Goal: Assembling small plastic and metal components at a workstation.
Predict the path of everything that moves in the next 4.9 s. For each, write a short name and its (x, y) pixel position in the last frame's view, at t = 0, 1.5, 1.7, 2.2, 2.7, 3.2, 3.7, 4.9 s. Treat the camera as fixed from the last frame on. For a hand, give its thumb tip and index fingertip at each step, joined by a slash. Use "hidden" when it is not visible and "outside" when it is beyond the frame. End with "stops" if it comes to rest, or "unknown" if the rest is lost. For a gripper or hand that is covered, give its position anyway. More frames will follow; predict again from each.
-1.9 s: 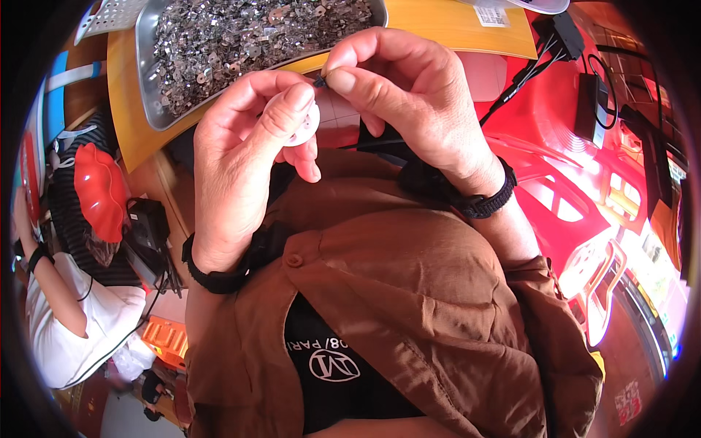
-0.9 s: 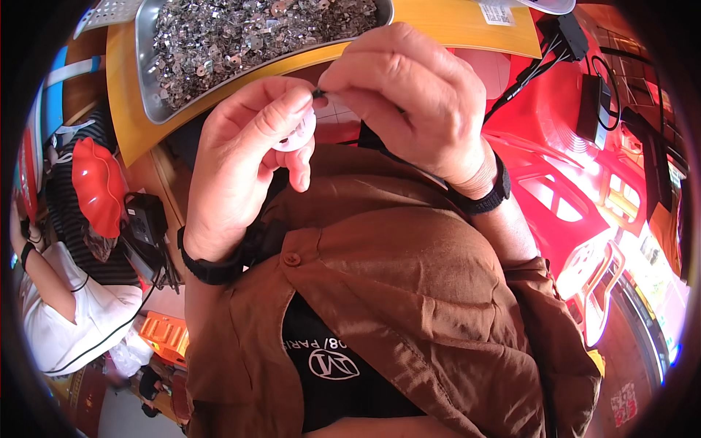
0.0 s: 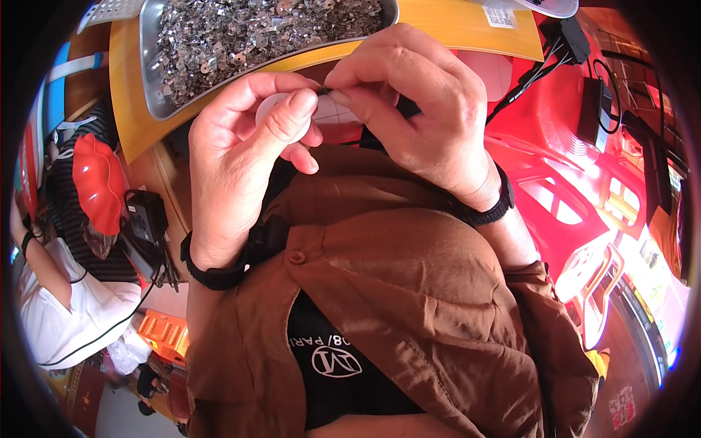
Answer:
white round plastic housing: (276, 113) (307, 95) (305, 95) (314, 97) (315, 95) (319, 101) (327, 122) (315, 100)
left hand: (310, 96)/(315, 90) (275, 96)/(304, 66) (279, 95)/(302, 62) (294, 99)/(306, 70) (299, 97)/(302, 67) (288, 88)/(311, 72) (300, 101)/(323, 97) (306, 101)/(313, 71)
right hand: (352, 87)/(344, 78) (333, 99)/(334, 84) (335, 97)/(337, 83) (341, 87)/(344, 77) (348, 81)/(344, 74) (356, 82)/(348, 69) (352, 102)/(342, 91) (344, 96)/(348, 88)

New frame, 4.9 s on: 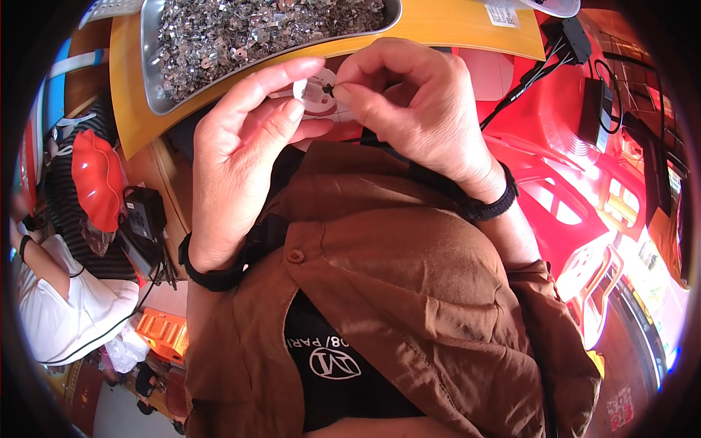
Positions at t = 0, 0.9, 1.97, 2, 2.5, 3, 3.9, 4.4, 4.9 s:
white round plastic housing: (314, 95) (315, 98) (318, 110) (318, 110) (319, 94) (319, 86) (317, 83) (323, 73) (326, 86)
small black plastic switch piece: (329, 90) (322, 82) (322, 100) (320, 100) (319, 91) (314, 80) (314, 83) (320, 73) (321, 83)
left hand: (305, 96)/(313, 66) (304, 107)/(298, 79) (305, 121)/(309, 97) (305, 119)/(309, 96) (308, 99)/(299, 84) (296, 91)/(292, 70) (304, 90)/(288, 78) (307, 80)/(295, 70) (313, 87)/(316, 70)
right hand: (344, 92)/(348, 84) (341, 88)/(344, 75) (338, 103)/(336, 89) (338, 102)/(335, 88) (344, 93)/(337, 74) (334, 86)/(332, 65) (329, 86)/(336, 66) (335, 77)/(340, 63) (334, 76)/(342, 71)

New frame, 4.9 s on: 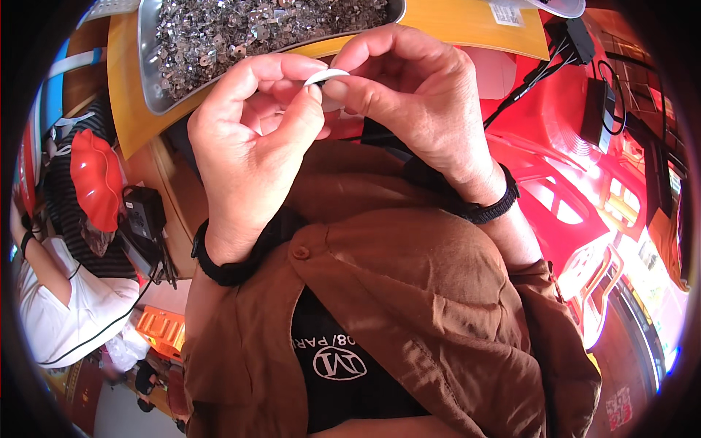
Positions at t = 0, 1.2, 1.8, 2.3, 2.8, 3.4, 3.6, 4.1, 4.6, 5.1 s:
white round plastic housing: (326, 87) (327, 103) (335, 105) (324, 104) (326, 107) (330, 100) (324, 92) (332, 99) (344, 103) (331, 100)
small black plastic switch piece: (322, 83) (325, 89) (333, 92) (331, 93) (337, 99) (339, 89) (329, 80) (334, 85) (349, 90) (338, 92)
left hand: (313, 87)/(317, 69) (342, 123)/(330, 70) (343, 120)/(332, 69) (323, 132)/(304, 64) (312, 122)/(303, 77) (327, 121)/(314, 60) (321, 120)/(309, 59) (336, 124)/(324, 72) (341, 123)/(332, 75) (318, 113)/(309, 69)
right hand: (335, 76)/(343, 71) (345, 85)/(347, 80) (341, 89)/(356, 77) (360, 96)/(342, 64) (366, 98)/(348, 74) (363, 89)/(350, 59) (360, 82)/(348, 72) (352, 83)/(346, 78) (355, 87)/(358, 76) (366, 91)/(350, 64)

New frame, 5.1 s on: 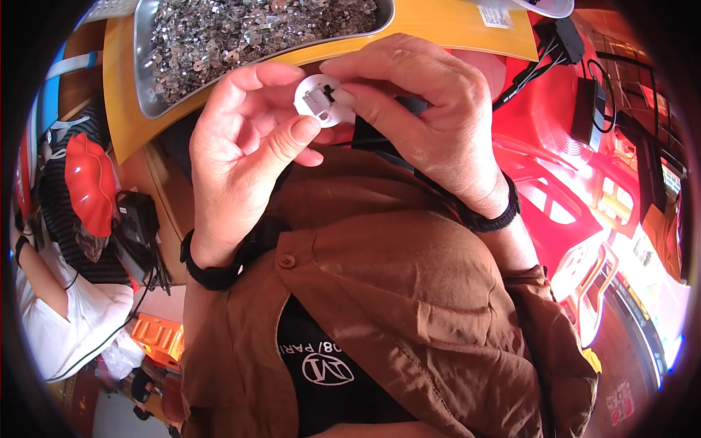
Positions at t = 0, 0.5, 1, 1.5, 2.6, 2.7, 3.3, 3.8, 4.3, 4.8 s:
white round plastic housing: (322, 101) (322, 97) (313, 93) (316, 94) (316, 93) (308, 89) (308, 79) (325, 47) hidden hidden
small black plastic switch piece: (329, 93) (327, 86) (319, 82) (319, 81) (315, 83) (309, 79) hidden hidden hidden hidden
left hand: (309, 113)/(300, 71) (318, 121)/(298, 66) (308, 116)/(297, 75) (304, 103)/(293, 75) (307, 98)/(295, 85) (297, 95)/(282, 76) (272, 110)/(253, 69) (279, 189)/(266, 102) (162, 344)/(128, 97) (100, 336)/(83, 97)
right hand: (356, 92)/(340, 66) (348, 78)/(337, 61) (331, 84)/(332, 75) (333, 92)/(332, 71) (330, 86)/(335, 76) (328, 89)/(327, 70) (351, 82)/(346, 70) (376, 51)/(368, 32) unknown

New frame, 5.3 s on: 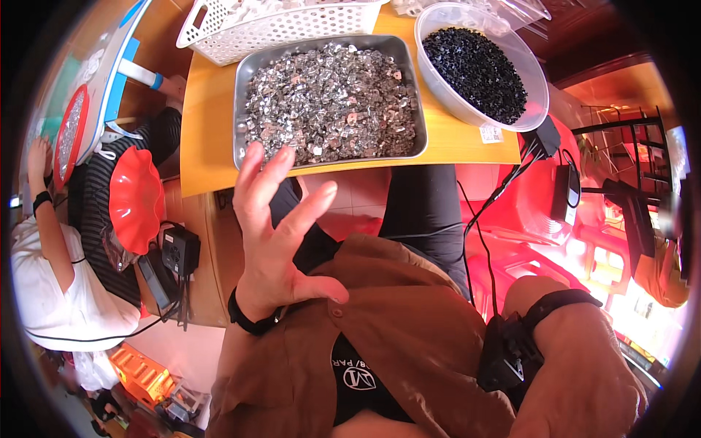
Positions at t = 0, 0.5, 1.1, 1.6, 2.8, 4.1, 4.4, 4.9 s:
left hand: (353, 297)/(327, 186) (318, 268)/(305, 229) (292, 207)/(275, 174) (311, 222)/(301, 195) unknown
right hand: (459, 401)/(415, 345) (492, 400)/(410, 347) (456, 186)/(473, 189) (436, 210)/(464, 192) (580, 422)/(612, 366) outside outside (374, 11)/(370, 10)

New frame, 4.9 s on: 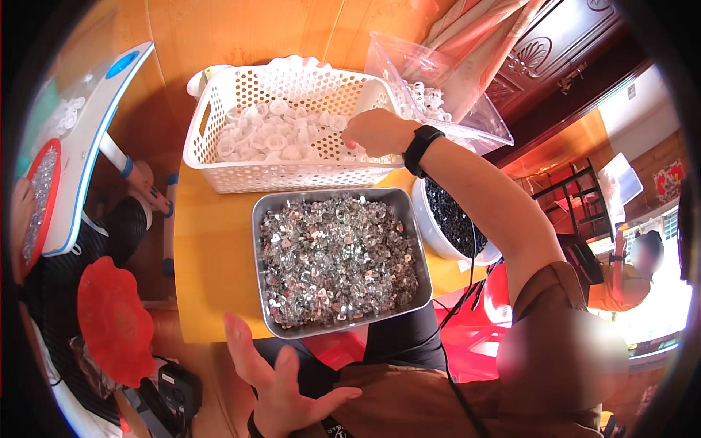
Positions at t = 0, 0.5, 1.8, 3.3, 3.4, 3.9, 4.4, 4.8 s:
white round plastic housing: hidden (392, 145) (404, 352) (399, 359) (383, 352) (376, 353) (380, 348) (399, 353)
small metal contact clip: hidden hidden hidden hidden hidden hidden (395, 308) (407, 351)
left hand: (356, 388)/(279, 331) (335, 409)/(327, 403) (402, 365)/(387, 343) (392, 368)/(386, 341) (381, 364)/(373, 337) (372, 360)/(364, 335) (380, 356)/(367, 328) (396, 360)/(389, 334)
right hand: (368, 145)/(364, 144) (399, 152)/(394, 145) (402, 367)/(420, 340) (408, 371)/(406, 342) (407, 328)/(405, 305) (393, 260)/(387, 254) (407, 299)/(400, 295) (416, 343)/(415, 339)

